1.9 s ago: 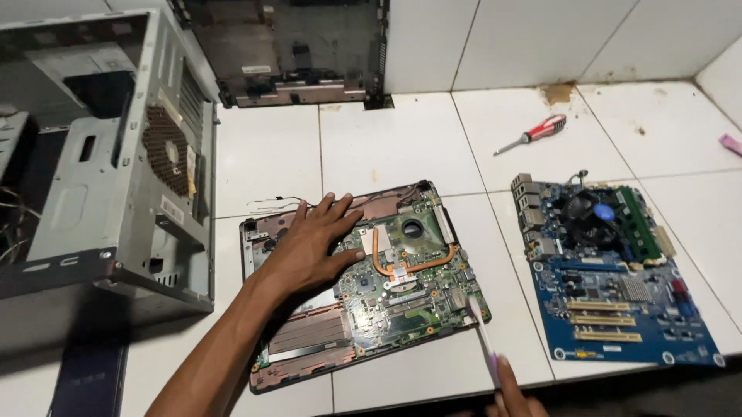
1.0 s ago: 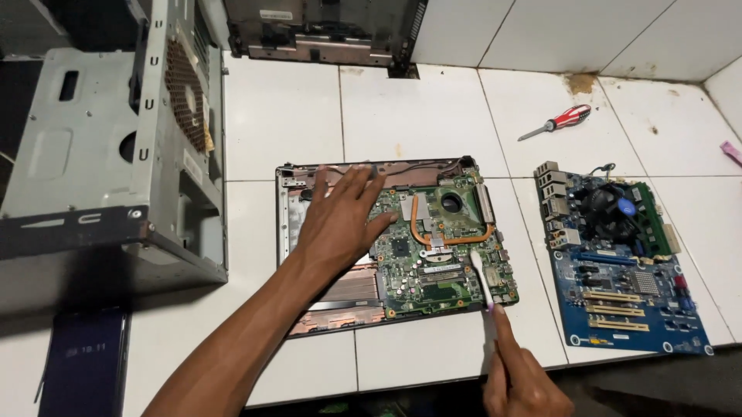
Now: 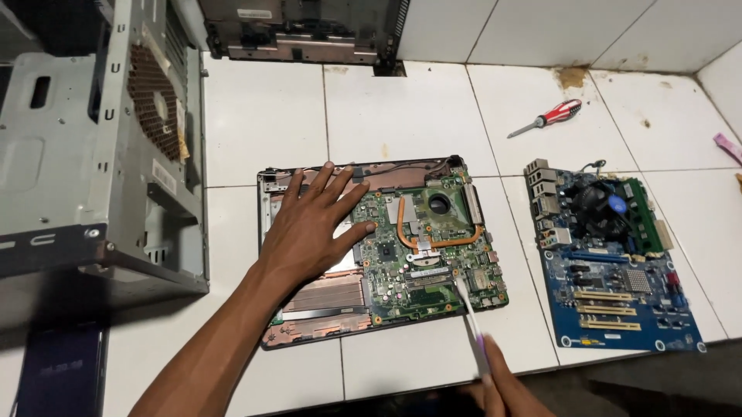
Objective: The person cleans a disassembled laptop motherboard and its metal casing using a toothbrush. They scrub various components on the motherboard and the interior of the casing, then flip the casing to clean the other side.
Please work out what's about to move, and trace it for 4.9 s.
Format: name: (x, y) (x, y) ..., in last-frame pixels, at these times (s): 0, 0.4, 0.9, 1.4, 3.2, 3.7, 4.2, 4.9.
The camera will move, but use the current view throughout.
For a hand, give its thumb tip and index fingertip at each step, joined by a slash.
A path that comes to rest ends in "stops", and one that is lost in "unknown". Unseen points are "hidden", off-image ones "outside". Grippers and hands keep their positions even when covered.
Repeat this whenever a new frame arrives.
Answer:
white and purple toothbrush: (473, 326) (474, 323) (507, 342) (477, 344) hidden (410, 311) (398, 317) (381, 326)
right hand: (481, 375)/(479, 330) (491, 371)/(484, 329) (540, 379)/(528, 341) (510, 383)/(507, 348) unknown

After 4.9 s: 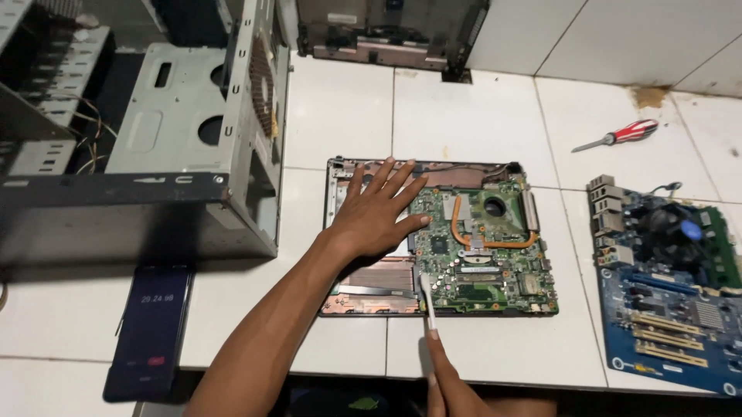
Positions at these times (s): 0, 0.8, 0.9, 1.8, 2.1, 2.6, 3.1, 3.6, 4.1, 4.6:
white and purple toothbrush: (430, 313) (420, 234) (418, 233) (455, 205) (457, 203) (459, 199) (464, 200) (459, 196) (431, 244) (437, 287)
left hand: (428, 218)/(426, 176) (406, 212)/(421, 176) (407, 211)/(421, 176) (408, 211)/(421, 179) (408, 212)/(421, 180) (407, 212)/(421, 180) (409, 213)/(423, 180) (409, 212)/(423, 181) (383, 192)/(401, 154) (351, 181)/(351, 167)
right hand: (436, 375)/(433, 325) (415, 292)/(420, 249) (417, 286)/(419, 246) (463, 239)/(457, 217) (452, 240)/(450, 216) (458, 239)/(455, 217) (457, 245)/(455, 223) (456, 239)/(451, 216) (433, 292)/(431, 250) (450, 341)/(439, 293)

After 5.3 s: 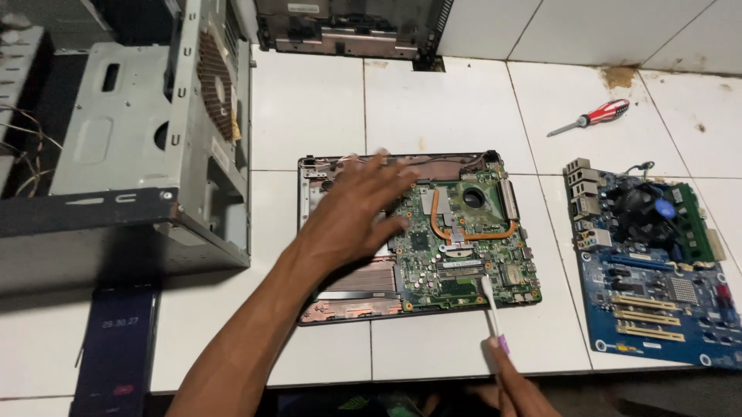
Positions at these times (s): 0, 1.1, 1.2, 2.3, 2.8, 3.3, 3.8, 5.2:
white and purple toothbrush: (495, 319) (467, 305) (479, 304) (461, 317) (457, 304) (464, 313) (458, 310) (430, 327)
left hand: (405, 223)/(414, 174) (410, 239)/(414, 192) stops
right hand: (479, 376)/(486, 343) (479, 358)/(478, 330) (479, 359)/(475, 328) (482, 369)/(472, 339) (474, 360)/(470, 323) (478, 366)/(470, 335) (468, 368)/(467, 334) (450, 380)/(451, 331)

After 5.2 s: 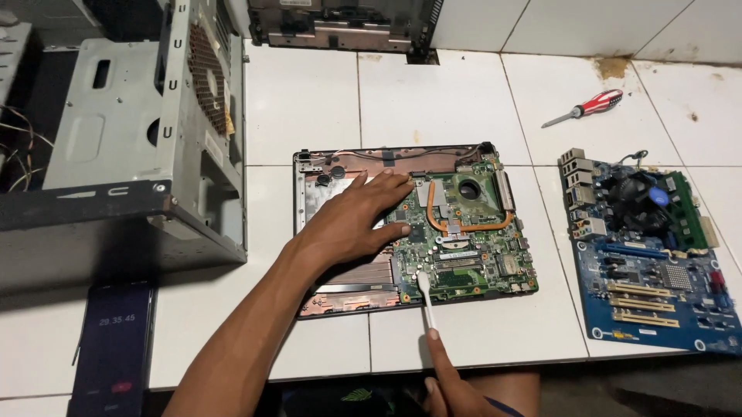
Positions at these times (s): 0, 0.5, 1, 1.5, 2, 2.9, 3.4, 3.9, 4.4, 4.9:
white and purple toothbrush: (430, 316) (424, 288) (413, 304) (441, 320) (491, 330) (506, 293) (504, 281) (528, 280) (523, 266) (531, 263)
right hand: (451, 367)/(451, 319) (434, 342)/(430, 305) (421, 368)/(416, 325) (456, 365)/(453, 326) (519, 377)/(507, 349) (505, 356)/(506, 307) (503, 350)/(506, 294) (538, 345)/(532, 290) (522, 335)/(522, 277) (533, 326)/(531, 274)

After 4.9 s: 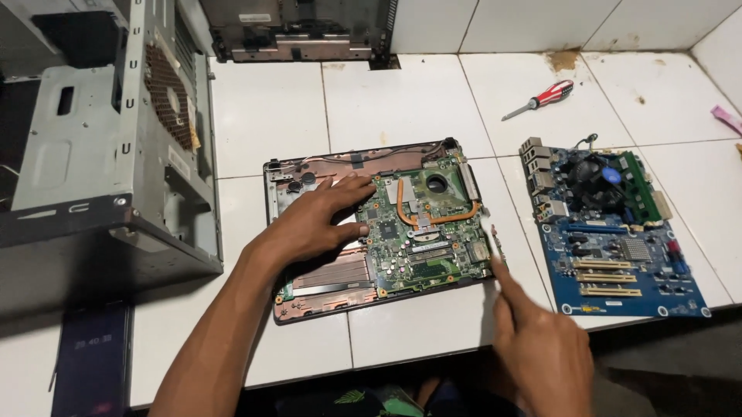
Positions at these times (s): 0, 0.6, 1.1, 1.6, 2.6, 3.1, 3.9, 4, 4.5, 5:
white and purple toothbrush: (493, 249) (484, 248) (476, 237) (455, 236) (405, 188) (392, 187) (388, 184) (388, 190) (390, 185) (383, 217)
left hand: (364, 233)/(373, 185) (364, 233)/(374, 187) (364, 232)/(373, 186) (365, 232)/(372, 185) (340, 207)/(347, 180) (345, 213)/(347, 188) stops
right hand: (499, 308)/(495, 260) (520, 292)/(504, 258) (506, 233)/(515, 227) (484, 232)/(491, 226) (428, 205)/(429, 193) (408, 214)/(403, 204) (403, 214)/(399, 206) (402, 214)/(399, 204) (399, 216)/(394, 203) (392, 266)/(385, 229)

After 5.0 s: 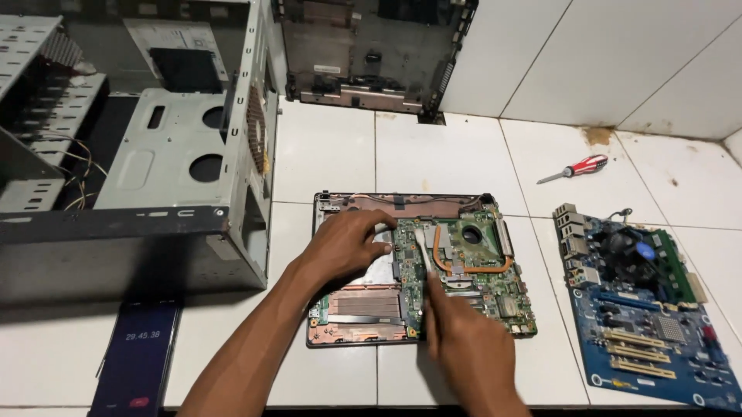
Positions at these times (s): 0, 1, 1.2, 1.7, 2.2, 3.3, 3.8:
white and purple toothbrush: (427, 259) (512, 392) (502, 386) (481, 382) (511, 383) (555, 380) (497, 388)
black laptop bottom cover: (373, 53) (373, 53) (373, 53) (373, 53) (465, 12) (431, 235) (438, 242)
left hand: (389, 249)/(394, 226) (357, 208)/(350, 196) (372, 186)/(357, 154) (384, 38)/outside outside (360, 299)/(349, 276) (367, 297)/(357, 270)
right hand: (430, 307)/(427, 271) outside/(520, 399) outside/(509, 393) (496, 392)/(492, 373) (505, 397)/(504, 370) outside/(568, 390) outside/(509, 396)

